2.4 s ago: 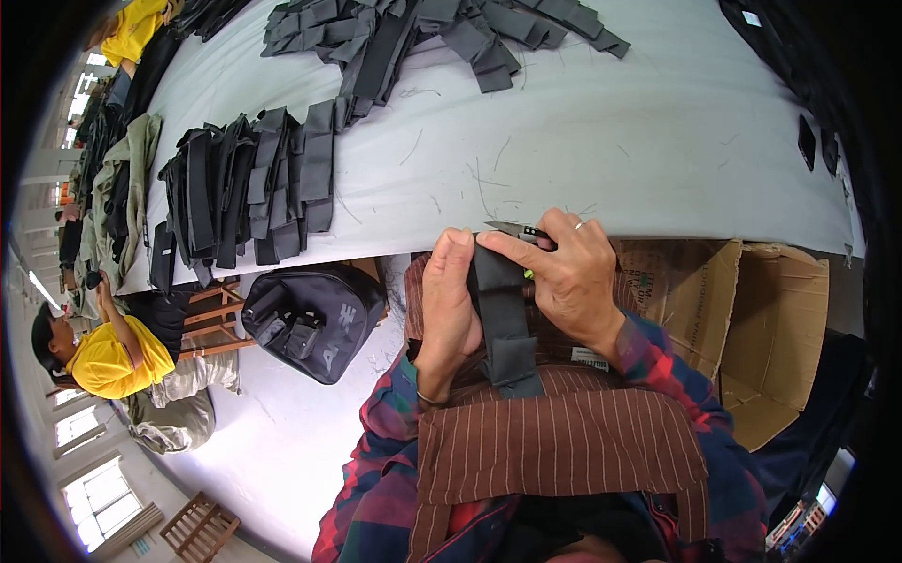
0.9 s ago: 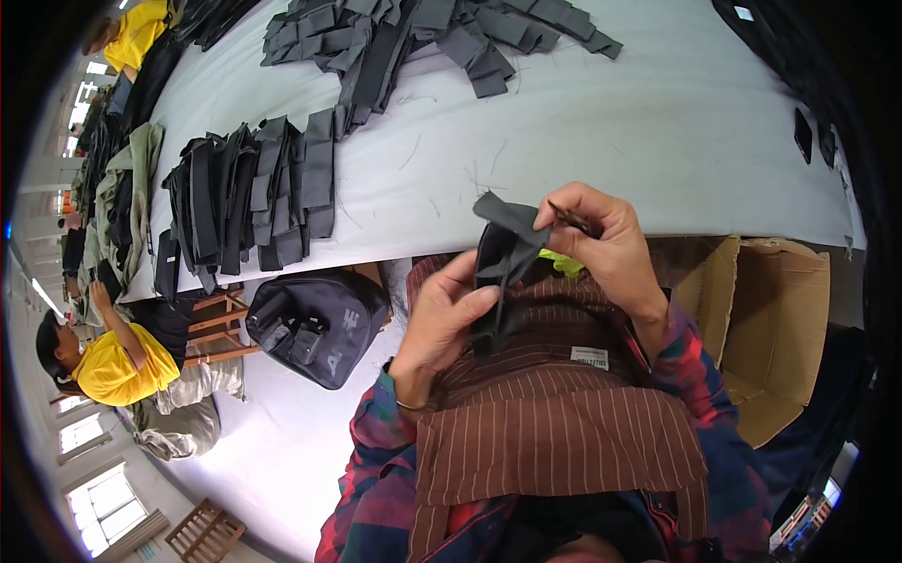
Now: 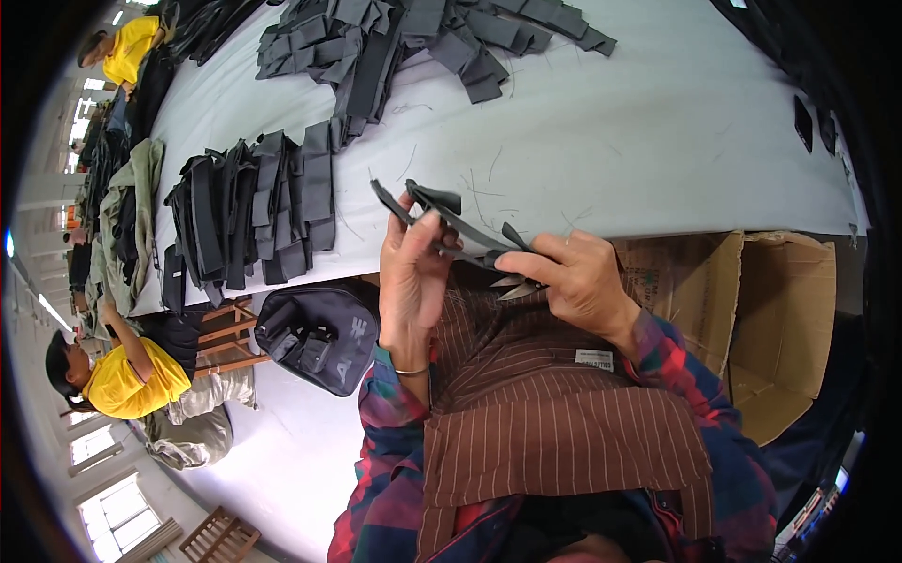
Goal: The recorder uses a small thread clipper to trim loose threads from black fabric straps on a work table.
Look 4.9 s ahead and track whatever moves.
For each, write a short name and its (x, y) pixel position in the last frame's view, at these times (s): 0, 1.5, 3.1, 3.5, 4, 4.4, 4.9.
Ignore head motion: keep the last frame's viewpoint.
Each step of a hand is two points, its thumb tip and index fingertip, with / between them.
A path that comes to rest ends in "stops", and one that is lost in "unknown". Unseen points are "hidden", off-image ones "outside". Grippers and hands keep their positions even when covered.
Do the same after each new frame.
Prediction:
dark fabric strap: (458, 228) (461, 228) (487, 282) (496, 288) stops
thread clipper with green cord: (520, 286) (506, 224) (522, 227) (497, 246) (513, 211) stops
left hand: (432, 221)/(421, 190) (496, 256)/(424, 188) (480, 249)/(463, 218) (496, 258)/(480, 219) (502, 265)/(491, 222) (498, 264)/(485, 221) (500, 272)/(489, 227)
right hand: (552, 270)/(512, 261) (530, 235)/(520, 224) (527, 238)/(521, 224) (512, 247)/(508, 235) (526, 216)/(519, 202) (527, 211)/(520, 198) (519, 212)/(516, 203)

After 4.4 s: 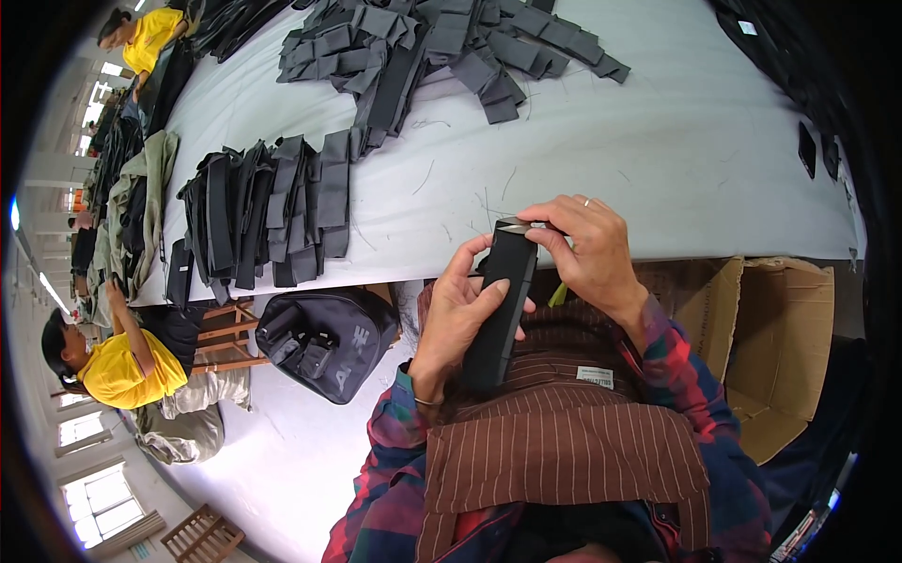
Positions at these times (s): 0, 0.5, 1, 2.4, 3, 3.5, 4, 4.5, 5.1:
dark fabric strap: (500, 303) (499, 307) (495, 308) (494, 319) (493, 307) (504, 289) (493, 269) stops
thread clipper with green cord: (526, 227) (523, 229) (525, 233) (541, 234) (558, 229) (536, 316) (529, 269) (503, 258) (547, 243)
left hand: (506, 281)/(495, 239) (508, 289)/(499, 245) (501, 284)/(491, 241) (504, 292)/(498, 248) (500, 281)/(494, 240) (484, 256)/(481, 246) (494, 265)/(464, 239) (504, 272)/(473, 250) (485, 270)/(478, 223)
right hand: (537, 231)/(531, 218) (530, 232)/(527, 223) (532, 238)/(531, 224) (543, 248)/(505, 231) (536, 261)/(525, 225) (550, 293)/(527, 280) (523, 282)/(519, 259) (515, 261)/(516, 254) (544, 248)/(538, 233)

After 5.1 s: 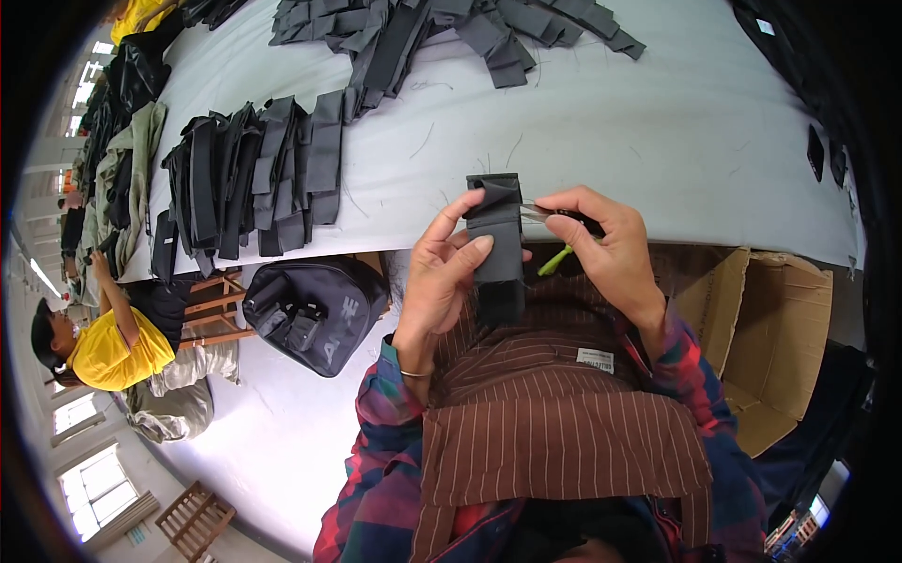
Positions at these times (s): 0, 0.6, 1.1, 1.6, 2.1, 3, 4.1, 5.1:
dark fabric strap: (498, 248) (497, 243) (497, 243) (500, 247) (519, 255) (524, 225) (525, 260) (526, 268)
thread clipper with green cord: (555, 215) (544, 228) (544, 225) (538, 228) (549, 211) (568, 163) (538, 241) (525, 240)
left hand: (488, 240)/(481, 190) (495, 246)/(470, 179) (496, 246)/(471, 179) (497, 246)/(475, 186) (517, 268)/(488, 198) (497, 209)/(502, 236) (497, 210)/(481, 251) (499, 214)/(486, 253)
right hand: (552, 221)/(546, 205) (553, 230)/(551, 222) (552, 229)/(555, 224) (548, 231)/(551, 224) (536, 209)/(539, 200) (542, 163)/(555, 177) (550, 251)/(543, 223) (540, 244)/(534, 227)

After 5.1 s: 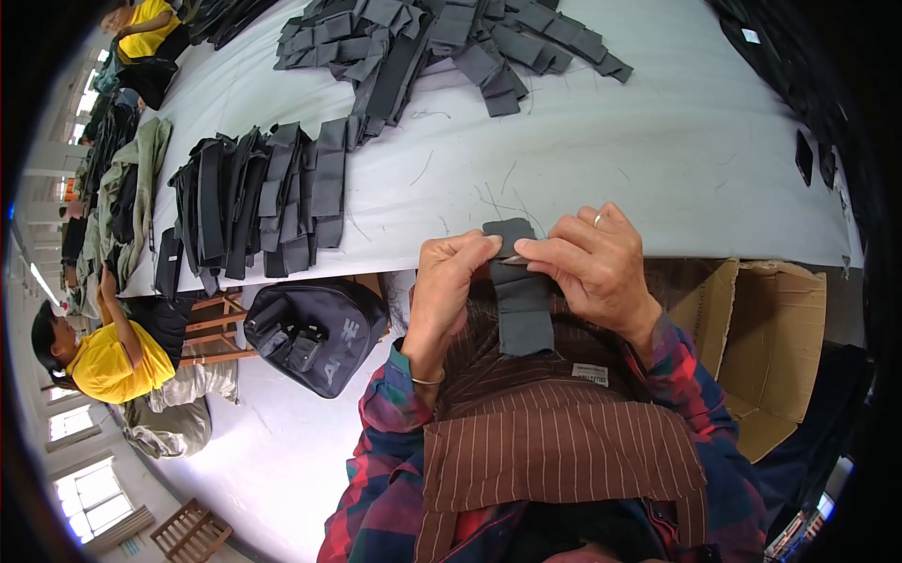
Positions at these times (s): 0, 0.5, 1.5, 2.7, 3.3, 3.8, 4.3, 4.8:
dark fabric strap: (520, 287) (517, 265) (501, 254) (488, 215) (490, 225) (495, 219) (472, 219) (473, 221)
thread clipper with green cord: (519, 260) (562, 230) (535, 264) (605, 204) (531, 243) (542, 236) (544, 247) (527, 252)
left hand: (494, 237)/(482, 273) (489, 224)/(485, 263) (486, 231)/(490, 215) (481, 265)/(477, 253) (489, 256)/(476, 243) (501, 255)/(491, 233) (482, 242)/(473, 234) (484, 242)/(474, 232)
right hand: (533, 264)/(526, 247) (538, 238)/(536, 217) (536, 267)/(513, 248) (571, 215)/(571, 185) (510, 259)/(507, 235) (519, 256)/(511, 232) (538, 258)/(531, 233) (525, 264)/(524, 249)

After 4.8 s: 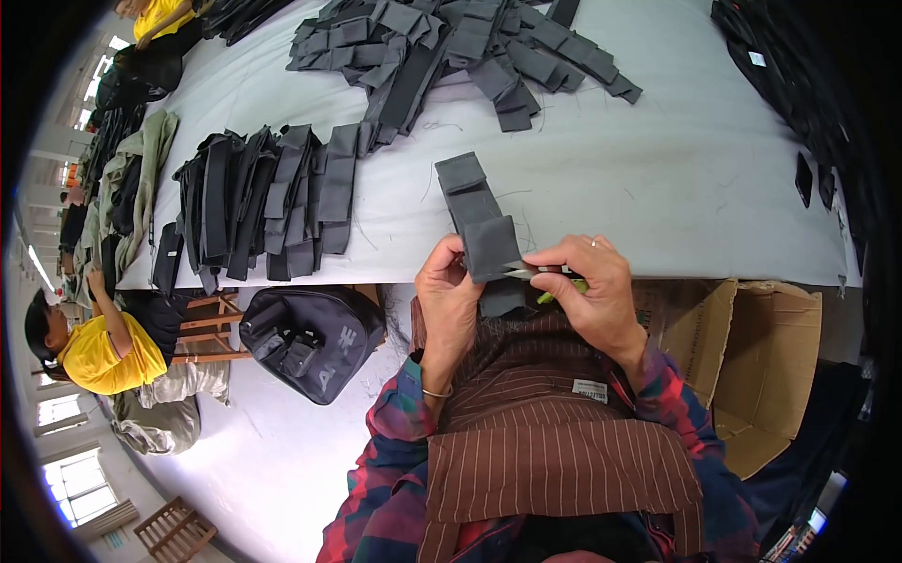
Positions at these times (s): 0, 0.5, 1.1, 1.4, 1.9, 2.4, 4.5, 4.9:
dark fabric strap: (483, 235) (485, 236) (486, 234) (490, 236) (487, 235) (493, 234) (474, 231) (461, 238)
thread clipper with green cord: (536, 269) (523, 277) (545, 261) (519, 301) (540, 248) (528, 254) (538, 257) (541, 266)
left hand: (492, 257)/(484, 247) (499, 263)/(487, 246) (502, 265)/(495, 252) (472, 256)/(479, 234) (492, 273)/(485, 245) (501, 277)/(500, 253) (492, 280)/(485, 227) (484, 279)/(474, 247)
right hand: (533, 280)/(534, 265) (522, 286)/(524, 273) (519, 274)/(516, 257) (519, 303)/(511, 289) (536, 255)/(538, 239) (527, 257)/(531, 247) (528, 275)/(529, 245) (544, 277)/(542, 258)

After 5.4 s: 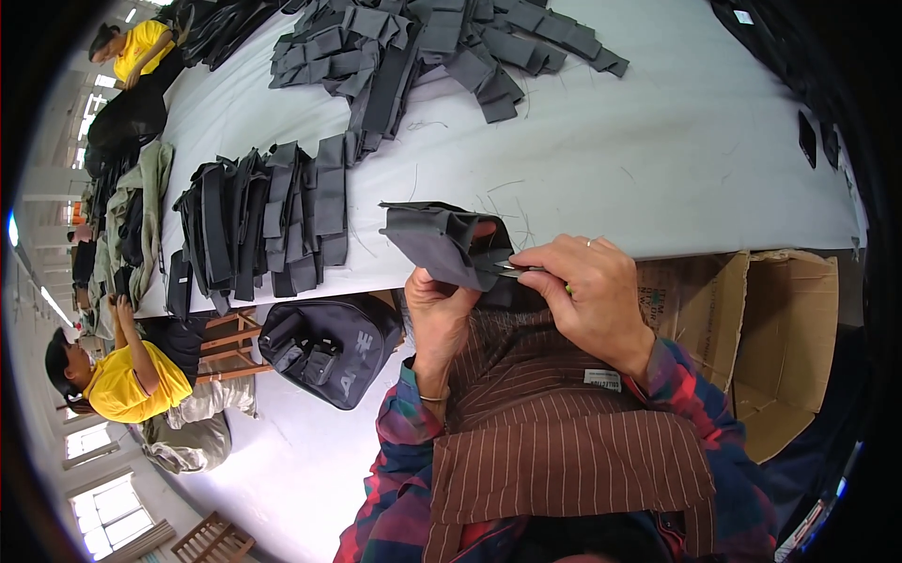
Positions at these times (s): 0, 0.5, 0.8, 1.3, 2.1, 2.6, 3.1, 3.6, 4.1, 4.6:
dark fabric strap: (451, 246) (448, 252) (442, 258) (434, 275) (438, 278) (437, 276) (425, 260) (454, 276) (464, 273) (497, 221)
thread clipper with green cord: (520, 269) (516, 274) (528, 266) (492, 264) (485, 267) (484, 267) (519, 251) (534, 242) (524, 255) (544, 236)
left hand: (488, 278)/(474, 259) (491, 277)/(471, 276) (492, 277)/(465, 282) (475, 274)/(476, 255) (474, 272)/(486, 261) (480, 277)/(474, 283) (488, 282)/(454, 288) (496, 306)/(496, 249) (494, 302)/(509, 256) (473, 223)/(477, 204)
right hand: (531, 275)/(529, 264) (529, 278)/(526, 270) (533, 273)/(528, 258) (504, 280)/(513, 272) (496, 280)/(507, 272) (497, 276)/(509, 272) (521, 263)/(523, 243) (514, 272)/(491, 232) (507, 284)/(506, 280) (513, 244)/(517, 246)

